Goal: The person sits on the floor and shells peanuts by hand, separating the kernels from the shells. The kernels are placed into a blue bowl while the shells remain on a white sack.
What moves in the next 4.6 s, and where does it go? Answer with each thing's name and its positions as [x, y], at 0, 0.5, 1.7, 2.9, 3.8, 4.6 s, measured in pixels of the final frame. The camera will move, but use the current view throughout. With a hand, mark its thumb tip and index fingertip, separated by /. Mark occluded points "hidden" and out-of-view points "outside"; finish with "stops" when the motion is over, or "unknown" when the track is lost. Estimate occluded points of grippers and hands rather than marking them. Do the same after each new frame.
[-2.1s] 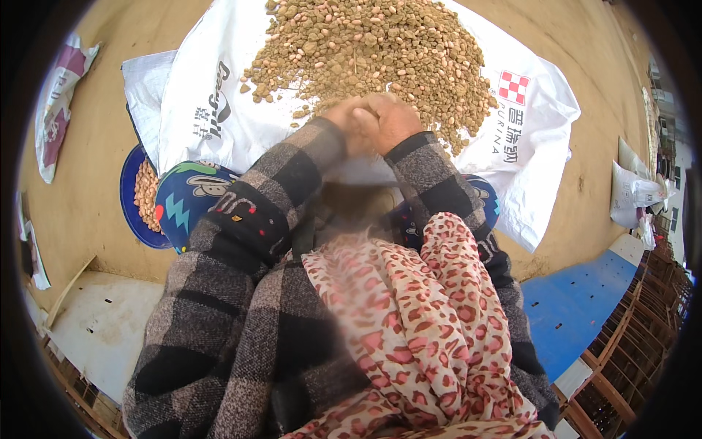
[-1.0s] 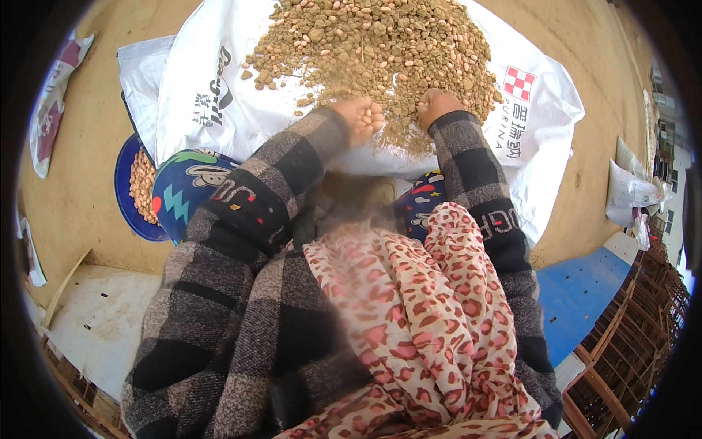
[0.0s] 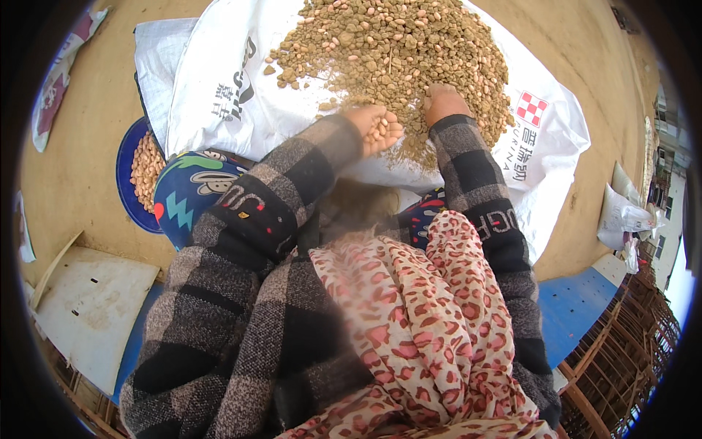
handful of peanut kernels: [382, 128] [380, 128] [143, 155] hidden hidden hidden
left hand: [383, 105]/[393, 119] [381, 105]/[393, 120] [128, 145]/[133, 145] [368, 105]/[358, 98] [365, 94]/[378, 107] [364, 87]/[353, 83]
right hand: [433, 98]/[433, 94] [427, 93]/[432, 93] [385, 140]/[390, 129] [391, 105]/[398, 101] [370, 110]/[373, 102] [404, 91]/[411, 83]

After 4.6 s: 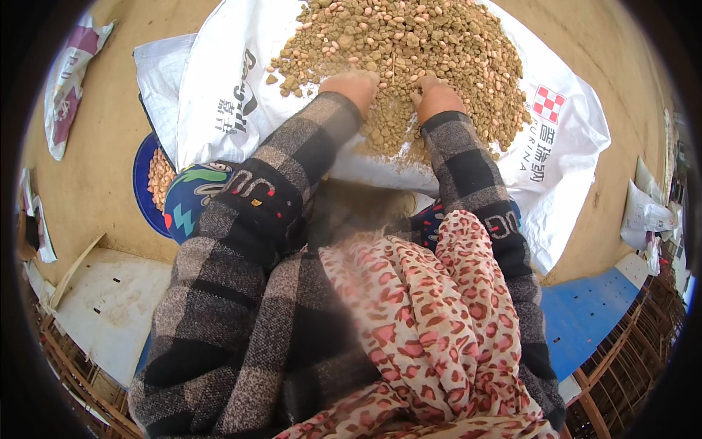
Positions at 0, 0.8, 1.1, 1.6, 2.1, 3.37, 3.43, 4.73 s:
handful of peanut kernels: hidden hidden [334, 79] [334, 84] [335, 90] hidden hidden [361, 87]
left hand: [377, 90]/[366, 87] [394, 88]/[384, 89] [339, 63]/[343, 66] [355, 83]/[351, 78] [328, 65]/[342, 73] [361, 91]/[357, 85] [360, 94]/[356, 90] [352, 61]/[367, 72]
right hand: [417, 93]/[423, 84] [415, 85]/[421, 81] [416, 90]/[421, 88] [398, 90]/[402, 94] [361, 92]/[366, 84] [387, 91]/[395, 87] [384, 93]/[392, 88] [399, 86]/[404, 82]

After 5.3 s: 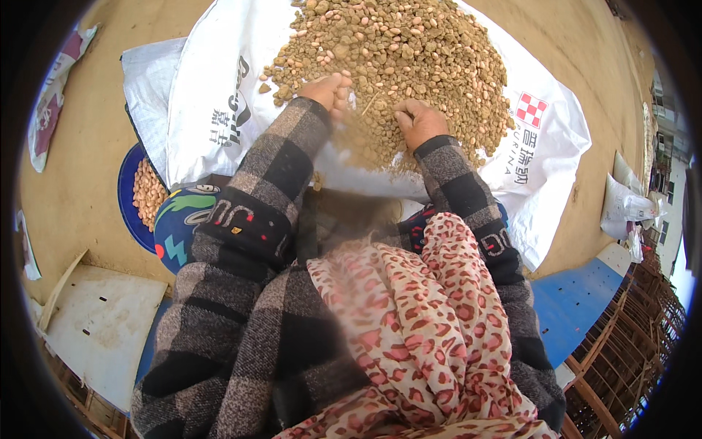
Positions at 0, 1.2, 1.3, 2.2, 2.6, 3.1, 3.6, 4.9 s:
handful of peanut kernels: [341, 94] [356, 101] [356, 101] [343, 87] [341, 85] [326, 80] [326, 78] [340, 94]
left hand: [337, 75]/[348, 81] [351, 78]/[365, 90] [350, 78]/[364, 91] [332, 65]/[346, 72] [332, 63]/[344, 70] [317, 61]/[326, 64] [317, 59]/[327, 62] [336, 68]/[348, 73]
right hand: [398, 111]/[397, 107] [392, 93]/[400, 77] [396, 93]/[402, 81] [383, 81]/[388, 77] [370, 86]/[378, 82] [382, 91]/[387, 79] [362, 71]/[358, 58] [369, 66]/[373, 54]

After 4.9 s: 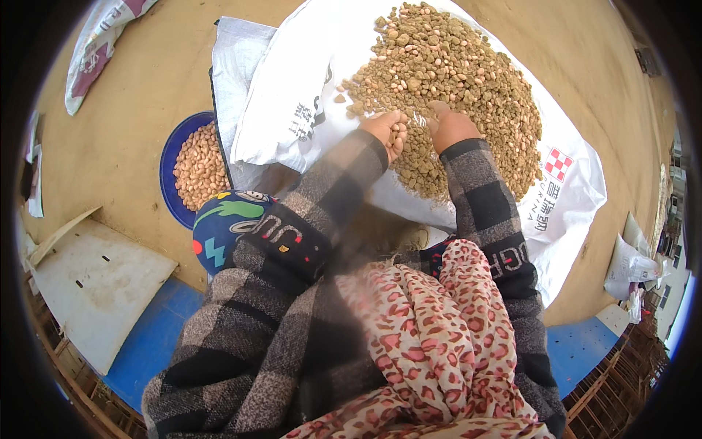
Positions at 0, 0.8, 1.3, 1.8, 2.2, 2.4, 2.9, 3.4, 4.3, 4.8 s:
handful of peanut kernels: [397, 134] [355, 139] [355, 138] [359, 142] [360, 142] [361, 141] [362, 140] [372, 144] [370, 139] [369, 136]
left hand: [398, 110]/[407, 117] [353, 114]/[356, 121] [351, 127]/[353, 132] [356, 123]/[365, 130] [358, 123]/[367, 129] [358, 122]/[365, 129] [359, 121]/[366, 129] [365, 122]/[376, 131] [366, 118]/[376, 129] [363, 117]/[375, 124]
right hand: [426, 115]/[430, 104] [374, 112]/[375, 103] [397, 118]/[399, 117] [388, 127]/[396, 121] [396, 134]/[402, 129] [398, 135]/[406, 132] [406, 141]/[408, 136] [393, 137]/[400, 135] [409, 117]/[413, 114] [404, 114]/[404, 106]

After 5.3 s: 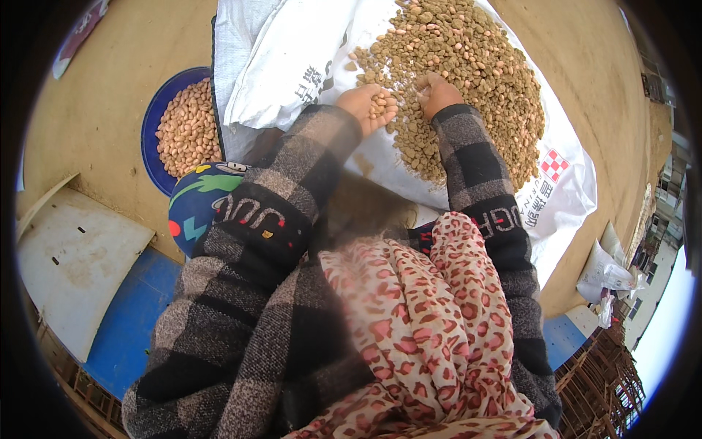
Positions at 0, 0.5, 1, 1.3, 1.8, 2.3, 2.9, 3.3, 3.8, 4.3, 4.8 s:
handful of peanut kernels: [380, 104] [379, 104] [372, 106] [369, 106] [373, 101] [146, 91] hidden hidden hidden hidden hidden
left hand: [376, 85]/[387, 95] [377, 83]/[387, 93] [370, 80]/[378, 92] [367, 78]/[375, 91] [371, 76]/[380, 88] [142, 65]/[156, 71] [191, 0]/[203, 1] [344, 50]/[347, 37] [361, 54]/[356, 51] [402, 42]/[395, 40] [428, 68]/[426, 67]
right hand: [419, 96]/[421, 87] [405, 93]/[403, 87] [401, 95]/[408, 93] [410, 94]/[412, 90] [386, 88]/[393, 84] [378, 106]/[371, 84] [421, 109]/[420, 94] [409, 174]/[408, 160] [455, 126]/[459, 114] [432, 151]/[430, 136] [451, 152]/[456, 133]

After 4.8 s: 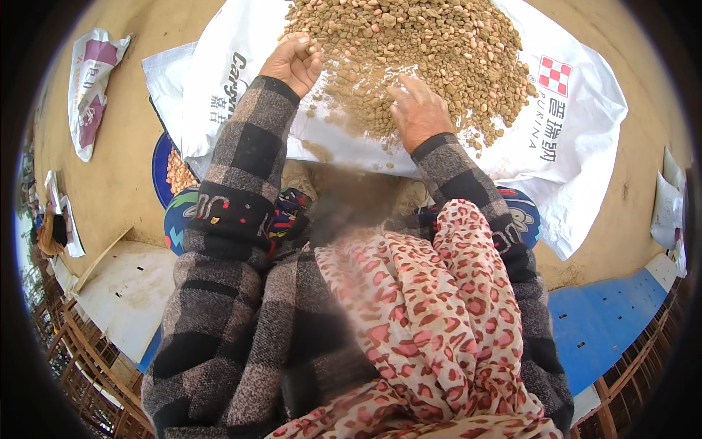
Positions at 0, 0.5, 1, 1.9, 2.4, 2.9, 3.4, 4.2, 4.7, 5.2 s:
left hand: [306, 42]/[307, 43] [296, 55]/[300, 57] [376, 97]/[386, 104] [374, 160]/[374, 155] [348, 88]/[354, 103] [352, 78]/[351, 77] [377, 129]/[376, 131] [333, 76]/[343, 84] [347, 95]/[342, 96] [352, 105]/[344, 101]
right hand: [400, 110]/[396, 88] [397, 108]/[383, 89] [411, 78]/[372, 85] [410, 107]/[381, 115] [404, 76]/[397, 65] [402, 92]/[393, 77] [388, 149]/[383, 135] [392, 85]/[393, 58] [422, 106]/[424, 97] [419, 104]/[422, 103]

